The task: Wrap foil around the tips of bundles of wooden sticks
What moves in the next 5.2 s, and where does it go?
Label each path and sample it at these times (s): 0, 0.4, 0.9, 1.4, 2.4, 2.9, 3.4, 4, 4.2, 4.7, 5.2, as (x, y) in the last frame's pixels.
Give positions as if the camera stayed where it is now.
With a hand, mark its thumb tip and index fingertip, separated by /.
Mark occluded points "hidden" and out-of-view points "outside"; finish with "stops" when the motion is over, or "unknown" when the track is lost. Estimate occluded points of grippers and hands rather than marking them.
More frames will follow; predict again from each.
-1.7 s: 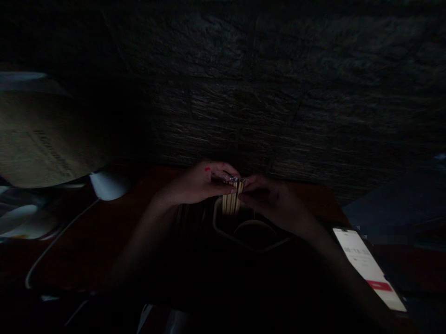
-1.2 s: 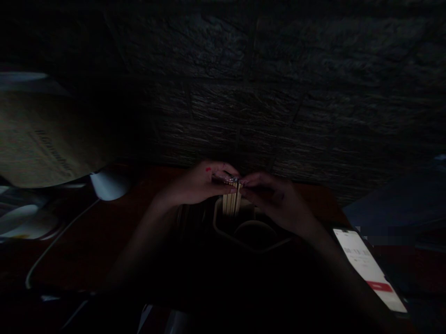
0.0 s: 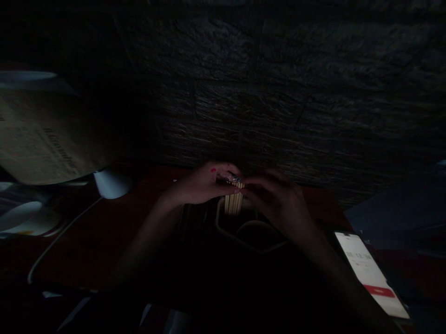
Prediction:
left hand: (242, 191)/(244, 182) (241, 192)/(246, 183) (243, 192)/(246, 180) (237, 192)/(245, 176) (238, 190)/(244, 179) (235, 190)/(240, 175) (231, 192)/(237, 177) (233, 193)/(237, 184) (232, 193)/(237, 185) (234, 190)/(238, 178) (241, 193)/(245, 179)
right hand: (246, 191)/(241, 184) (246, 192)/(240, 186) (246, 193)/(241, 185) (245, 195)/(247, 173) (242, 197)/(244, 175) (243, 197)/(244, 174) (239, 200)/(241, 173) (236, 201)/(240, 173) (237, 201)/(240, 174) (241, 203)/(241, 177) (243, 199)/(238, 196)

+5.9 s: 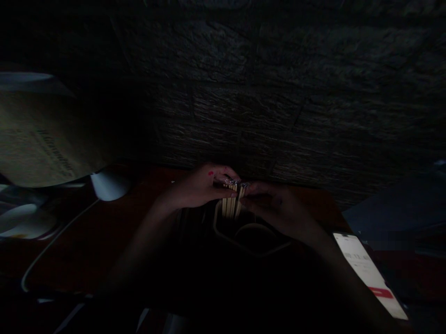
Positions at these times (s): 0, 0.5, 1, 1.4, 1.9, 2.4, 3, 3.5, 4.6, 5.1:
left hand: (238, 194)/(242, 185) (236, 194)/(241, 187) (238, 195)/(242, 187) (235, 196)/(241, 186) (234, 193)/(241, 185) (236, 194)/(243, 185) (237, 194)/(243, 186) (233, 197)/(240, 184) (235, 197)/(242, 186) (227, 196)/(231, 185)
right hand: (244, 200)/(240, 200) (241, 199)/(237, 195) (240, 201)/(236, 199) (240, 202)/(236, 196) (241, 202)/(239, 191) (241, 202)/(237, 191) (240, 202)/(237, 192) (240, 202)/(237, 193) (237, 208)/(232, 182) (238, 209)/(233, 190)

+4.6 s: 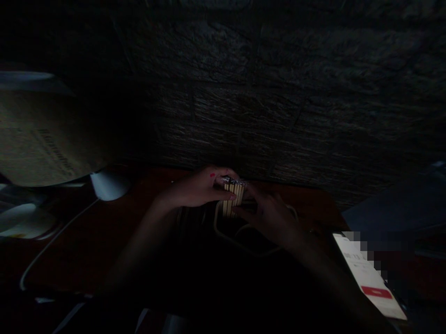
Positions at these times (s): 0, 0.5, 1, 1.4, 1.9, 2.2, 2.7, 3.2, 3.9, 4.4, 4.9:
left hand: (235, 197)/(242, 186) (227, 196)/(231, 185) (231, 195)/(235, 187) (234, 195)/(237, 186) (237, 194)/(240, 186) (237, 194)/(240, 186) (240, 194)/(242, 185) (238, 194)/(243, 182) (239, 194)/(244, 185) (239, 201)/(238, 177) (239, 201)/(239, 191)
right hand: (237, 208)/(232, 183) (238, 209)/(233, 190) (237, 205)/(234, 194) (238, 205)/(234, 193) (237, 205)/(233, 194) (237, 206)/(233, 193) (236, 205)/(232, 188) (245, 201)/(241, 194) (247, 197)/(243, 190) (243, 199)/(241, 196) (245, 199)/(241, 198)

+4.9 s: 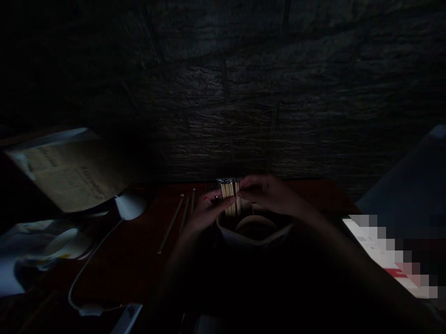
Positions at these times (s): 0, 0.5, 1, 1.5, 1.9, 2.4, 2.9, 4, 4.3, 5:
right hand: (240, 194)/(237, 194) (239, 198)/(237, 199) (239, 198)/(236, 196) (236, 191)/(234, 183) (236, 191)/(233, 185) (235, 194)/(230, 183) (234, 202)/(232, 196) (235, 202)/(232, 200) (235, 201)/(233, 199) (235, 199)/(236, 199)

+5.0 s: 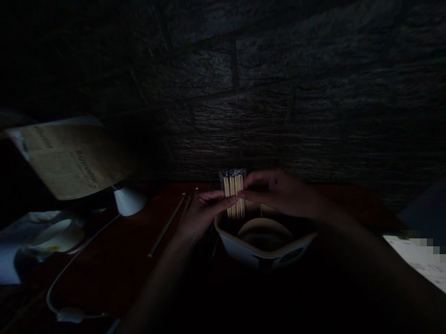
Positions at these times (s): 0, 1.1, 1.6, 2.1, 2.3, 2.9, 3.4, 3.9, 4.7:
right hand: (238, 194)/(240, 197) (235, 208)/(227, 197) (242, 192)/(238, 187) (246, 188)/(241, 183) (244, 191)/(237, 185) (242, 192)/(237, 188) (240, 195)/(237, 189) (241, 198)/(235, 188) (246, 193)/(238, 181)

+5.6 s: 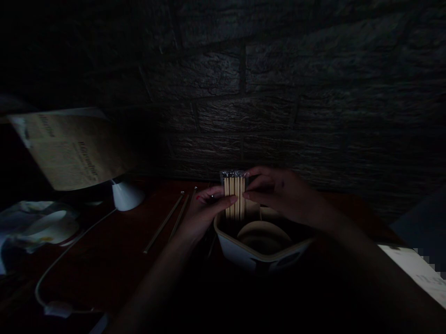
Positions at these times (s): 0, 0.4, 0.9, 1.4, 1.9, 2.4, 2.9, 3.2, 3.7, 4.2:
right hand: (245, 195)/(239, 181) (245, 195)/(239, 181) (244, 197)/(239, 182) (244, 197)/(238, 182) (242, 198)/(236, 183) (241, 200)/(233, 185) (239, 202)/(233, 186) (238, 202)/(234, 186) (241, 203)/(236, 186) (245, 200)/(238, 184)

